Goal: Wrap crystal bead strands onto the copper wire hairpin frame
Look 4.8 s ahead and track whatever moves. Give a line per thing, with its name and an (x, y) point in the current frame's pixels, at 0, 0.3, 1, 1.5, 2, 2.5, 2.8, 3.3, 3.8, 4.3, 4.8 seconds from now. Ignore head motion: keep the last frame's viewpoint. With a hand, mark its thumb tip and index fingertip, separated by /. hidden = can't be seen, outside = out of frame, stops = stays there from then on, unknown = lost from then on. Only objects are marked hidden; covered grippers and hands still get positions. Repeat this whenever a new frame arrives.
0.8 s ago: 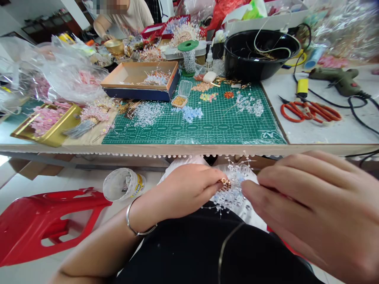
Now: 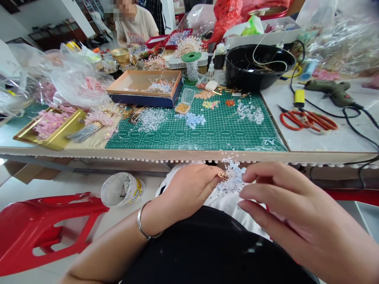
blue beaded copper wire hairpin frame: (231, 178) (231, 175) (232, 174) (229, 170) (227, 169) (229, 170) (229, 171) (230, 171) (229, 171) (226, 172) (217, 169)
left hand: (224, 179)/(224, 184) (220, 177)/(221, 182) (215, 175)/(220, 172) (212, 176)/(219, 170) (210, 178)/(217, 171) (210, 178)/(218, 169) (210, 179)/(218, 169) (212, 179)/(218, 168) (213, 182)/(220, 167) (215, 182)/(220, 171) (202, 166)/(208, 164)

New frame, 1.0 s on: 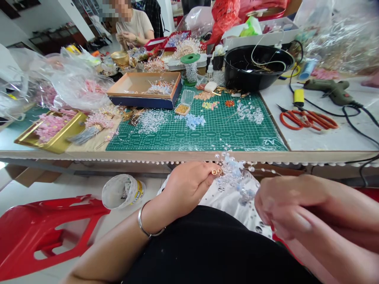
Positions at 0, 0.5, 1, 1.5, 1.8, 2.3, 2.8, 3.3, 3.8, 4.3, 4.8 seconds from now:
blue beaded copper wire hairpin frame: (233, 175) (230, 171) (227, 170) (229, 171) (230, 172) (231, 172) (230, 172) (227, 173) (218, 170) (218, 167) (216, 179)
left hand: (216, 176)/(221, 173) (213, 177)/(220, 171) (211, 179)/(218, 172) (211, 180)/(218, 170) (211, 180)/(219, 170) (213, 180)/(219, 169) (214, 183)/(221, 168) (216, 183)/(220, 172) (203, 167)/(209, 165) (210, 172)/(212, 166) (210, 177)/(216, 173)

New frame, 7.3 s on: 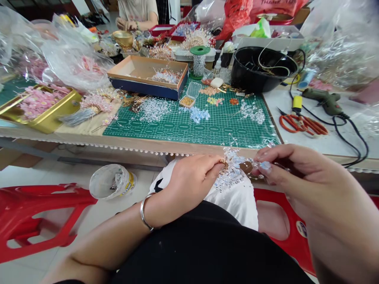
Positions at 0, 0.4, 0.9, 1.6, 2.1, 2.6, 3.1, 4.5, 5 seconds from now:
blue beaded copper wire hairpin frame: (232, 166) (232, 167) (231, 169) (233, 173) (235, 173) (236, 174) (232, 177) (227, 167) (229, 167)
crystal bead strand: hidden (263, 171) (263, 168) (266, 185) (264, 178) (269, 172) (259, 168) (247, 165) (242, 164)
left hand: (220, 166)/(225, 168) (221, 167)/(223, 170) (220, 168)/(220, 175) (223, 171)/(226, 175) (228, 176)/(234, 174) (228, 178)/(220, 169) (226, 178)/(215, 178) (223, 178)/(210, 171) (222, 170)/(223, 169)

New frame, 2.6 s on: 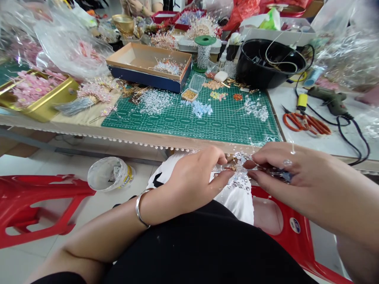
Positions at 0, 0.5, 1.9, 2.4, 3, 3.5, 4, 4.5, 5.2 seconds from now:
blue beaded copper wire hairpin frame: (239, 170) (235, 173) (230, 163) (232, 162) (235, 165) (236, 163) (238, 169) (242, 179) (246, 178)
crystal bead strand: (275, 169) (263, 164) (251, 161) (246, 160) hidden hidden hidden hidden hidden
left hand: (231, 174)/(223, 165) (228, 174)/(217, 174) (225, 173)/(212, 167) (225, 166)/(226, 165) (227, 161)/(229, 165) (232, 158)/(231, 161) (232, 166)/(229, 169) (227, 165)/(227, 169) (229, 165)/(226, 174)
right hand: (251, 172)/(246, 174) (242, 164)/(239, 170) (241, 163)/(236, 160) (245, 159)/(240, 159) (245, 138)/(239, 127) (229, 160)/(229, 146) (232, 164)/(234, 150) (233, 167)/(234, 157) (237, 160)/(238, 154)

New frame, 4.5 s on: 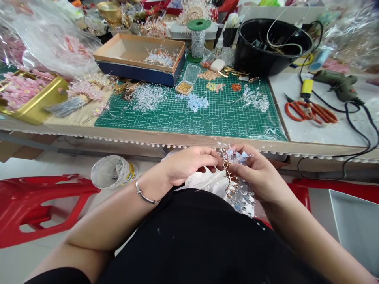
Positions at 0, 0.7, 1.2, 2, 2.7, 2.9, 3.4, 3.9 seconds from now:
blue beaded copper wire hairpin frame: (237, 177) (236, 177) (230, 171) (226, 137) (225, 134) (227, 134) (227, 133) (226, 124)
left hand: (221, 162)/(221, 167) (223, 162)/(221, 171) (229, 160)/(220, 167) (230, 146)/(229, 150) (223, 152)/(226, 151) (217, 147)/(226, 143) (221, 141)/(230, 134) (221, 125)/(229, 119)
right hand: (228, 164)/(229, 153) (233, 157)/(234, 149) unknown

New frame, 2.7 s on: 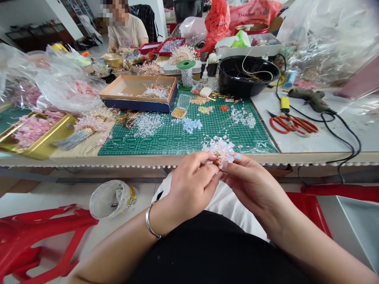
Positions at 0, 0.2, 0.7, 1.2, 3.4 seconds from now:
blue beaded copper wire hairpin frame: (220, 152) (222, 152) (222, 151) (219, 143) (227, 143)
left hand: (217, 175)/(219, 174) (211, 171)/(218, 168) (214, 165)/(221, 158) (211, 153)/(217, 147) unknown
right hand: (220, 163)/(217, 163) (220, 162)/(219, 166) (223, 165)/(231, 174) (222, 160)/(227, 171) unknown

